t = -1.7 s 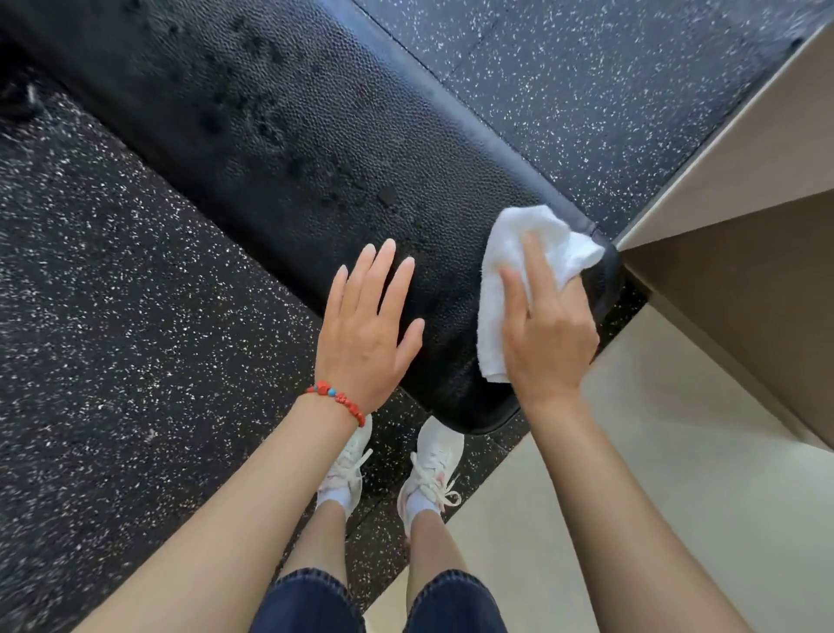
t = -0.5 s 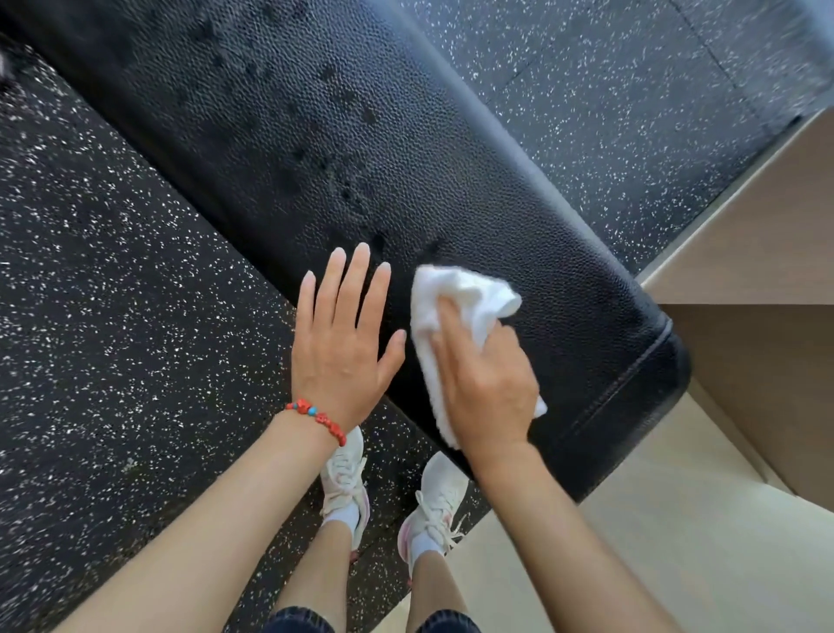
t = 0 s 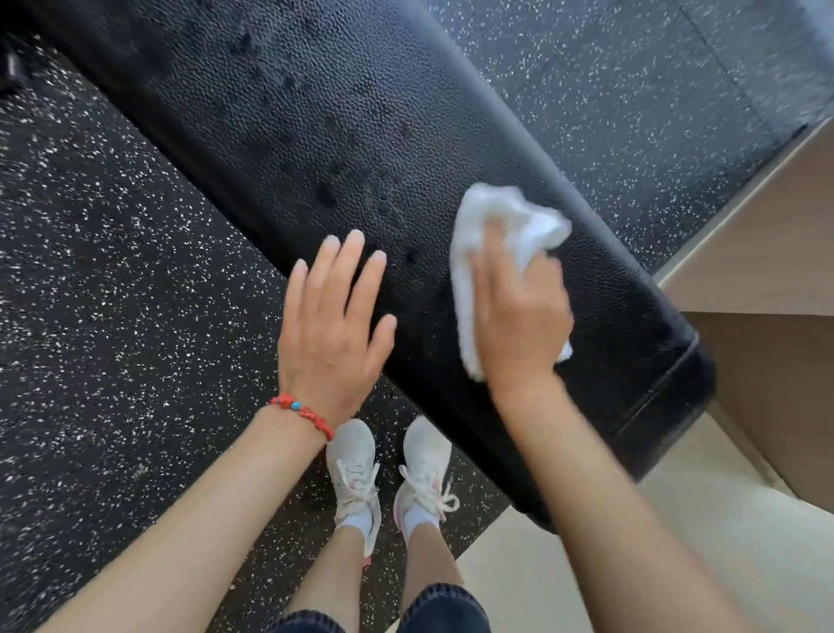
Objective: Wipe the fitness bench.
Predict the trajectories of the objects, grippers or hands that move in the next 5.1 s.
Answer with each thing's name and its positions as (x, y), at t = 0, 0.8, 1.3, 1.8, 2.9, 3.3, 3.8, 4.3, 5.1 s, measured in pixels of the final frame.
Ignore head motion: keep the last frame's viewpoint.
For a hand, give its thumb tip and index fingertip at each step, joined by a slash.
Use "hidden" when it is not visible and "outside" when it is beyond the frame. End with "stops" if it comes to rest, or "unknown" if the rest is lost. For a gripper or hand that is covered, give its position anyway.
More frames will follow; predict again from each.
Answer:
white cleaning cloth: (499, 268) (454, 178) (449, 182) (482, 209) (466, 204) (355, 190) (266, 138) (245, 78) (346, 25)
left hand: (385, 304)/(370, 249) (333, 266)/(317, 214) (296, 218)/(274, 168) (257, 113)/(255, 61) (214, 93)/(235, 34) (216, 93)/(235, 37) (152, 14)/outside outside outside
right hand: (494, 257)/(511, 220) (451, 147)/(452, 126) (443, 172)/(443, 137) (476, 189)/(489, 175) (465, 181)/(490, 179) (364, 160)/(384, 170) (273, 115)/(293, 111) (245, 43)/(279, 64) outside

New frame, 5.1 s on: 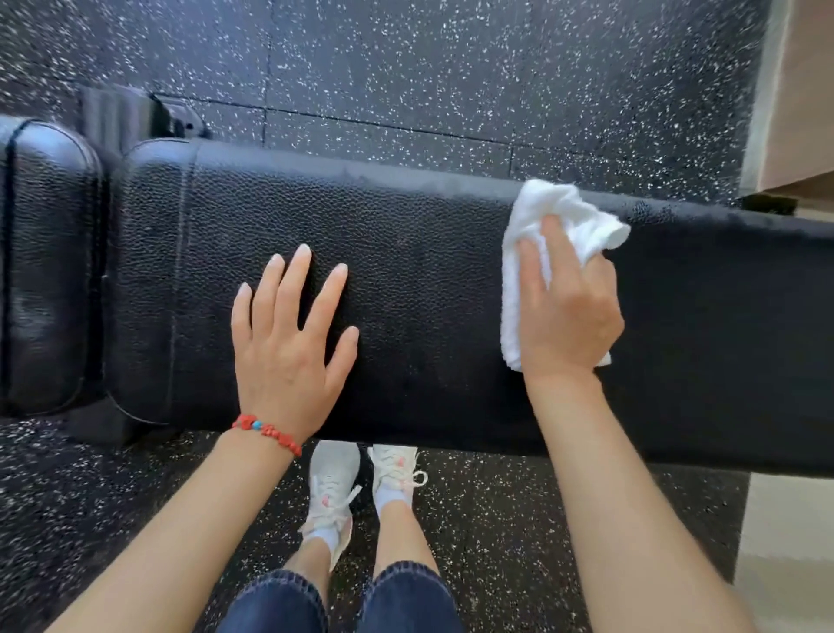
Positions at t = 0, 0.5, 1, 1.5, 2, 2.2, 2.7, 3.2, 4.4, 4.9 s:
white cleaning cloth: (551, 261) (483, 229) (408, 218) (369, 258) (390, 309) (324, 318) (204, 363) (171, 292) (76, 344) outside
left hand: (345, 317)/(331, 264) (259, 283)/(240, 231) (208, 271)/(198, 216) (103, 276)/(100, 222) (85, 298)/(87, 244) (78, 327)/(80, 273) (70, 346)/(69, 291) outside outside outside
right hand: (534, 237)/(546, 227) (466, 194)/(483, 180) (395, 190)/(412, 179) (349, 234)/(368, 223) (369, 281)/(398, 260) (310, 294)/(340, 275) (179, 342)/(204, 331) (140, 264)/(167, 246) (59, 320)/(93, 306) outside

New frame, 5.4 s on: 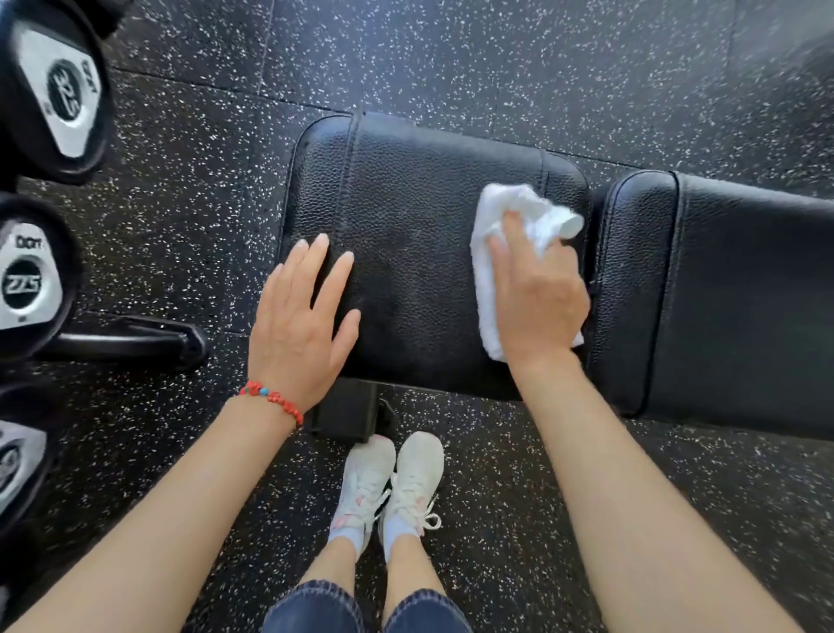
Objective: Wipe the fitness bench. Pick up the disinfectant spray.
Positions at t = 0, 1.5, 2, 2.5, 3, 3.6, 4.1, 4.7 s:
white cleaning cloth: (516, 258) (400, 344) (375, 259) (318, 399) (112, 578) hidden hidden hidden
left hand: (350, 302)/(339, 254) (296, 240)/(317, 195) (294, 244)/(316, 198) (213, 308)/(233, 247) outside unknown
right hand: (503, 236)/(520, 223) (400, 319)/(420, 313) (368, 232)/(388, 225) (317, 368)/(345, 345) (80, 512)/(223, 415) unknown

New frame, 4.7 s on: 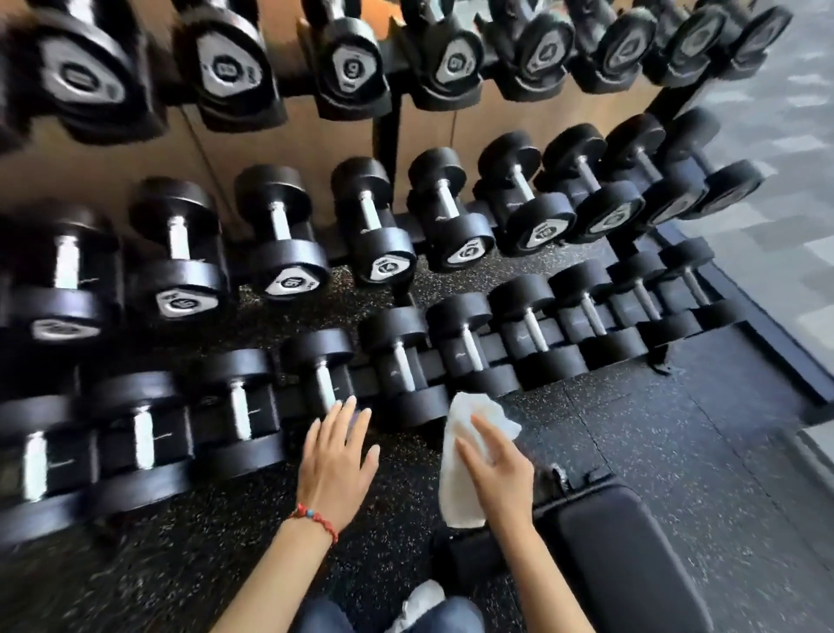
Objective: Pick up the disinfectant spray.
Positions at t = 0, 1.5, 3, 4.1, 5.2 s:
white cleaning cloth: (470, 454) outside outside outside outside
left hand: (375, 445)/(364, 424) outside outside outside outside
right hand: (456, 443)/(467, 418) outside outside outside outside

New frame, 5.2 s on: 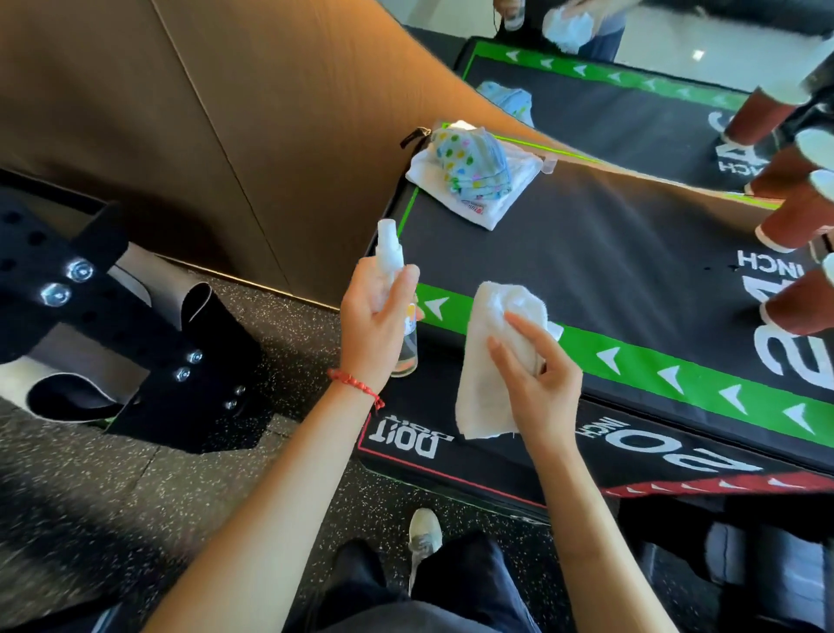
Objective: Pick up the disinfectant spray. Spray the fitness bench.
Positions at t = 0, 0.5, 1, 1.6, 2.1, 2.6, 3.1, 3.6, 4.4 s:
white cleaning cloth: (498, 358) (291, 438) (201, 547) outside outside hidden hidden hidden hidden
small clear spray bottle: (397, 303) (190, 512) outside outside outside outside outside outside hidden
left hand: (411, 266)/(406, 277) (166, 459)/(207, 480) outside outside unknown
right hand: (490, 338)/(506, 316) (279, 418)/(278, 392) (177, 541)/(150, 524) outside outside unknown

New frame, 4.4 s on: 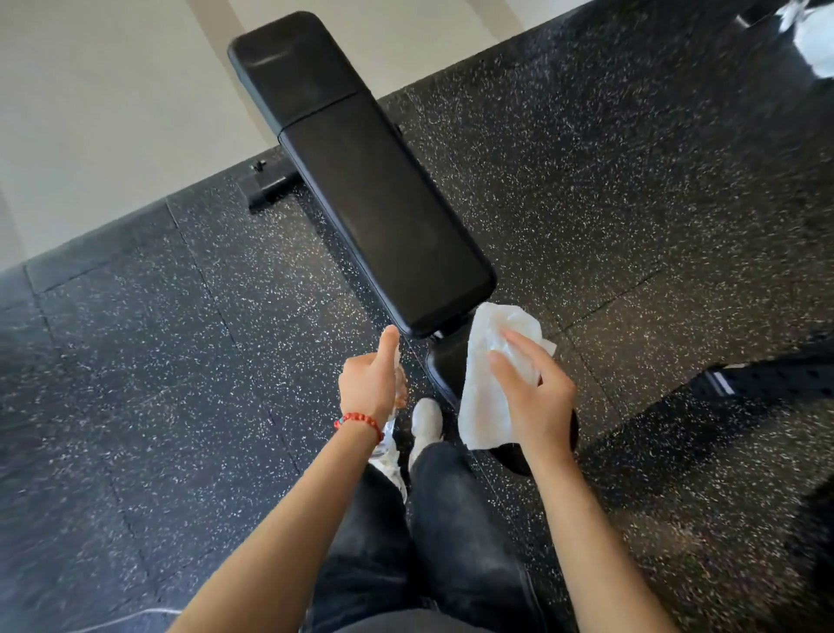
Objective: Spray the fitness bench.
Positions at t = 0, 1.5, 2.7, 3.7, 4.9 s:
white cleaning cloth: (498, 375) (325, 88) outside outside outside
small clear spray bottle: (392, 395) (229, 119) outside outside outside
left hand: (392, 326)/(400, 385) (226, 60)/(231, 113) outside outside outside
right hand: (491, 353)/(498, 332) (326, 82)/(330, 52) outside outside outside

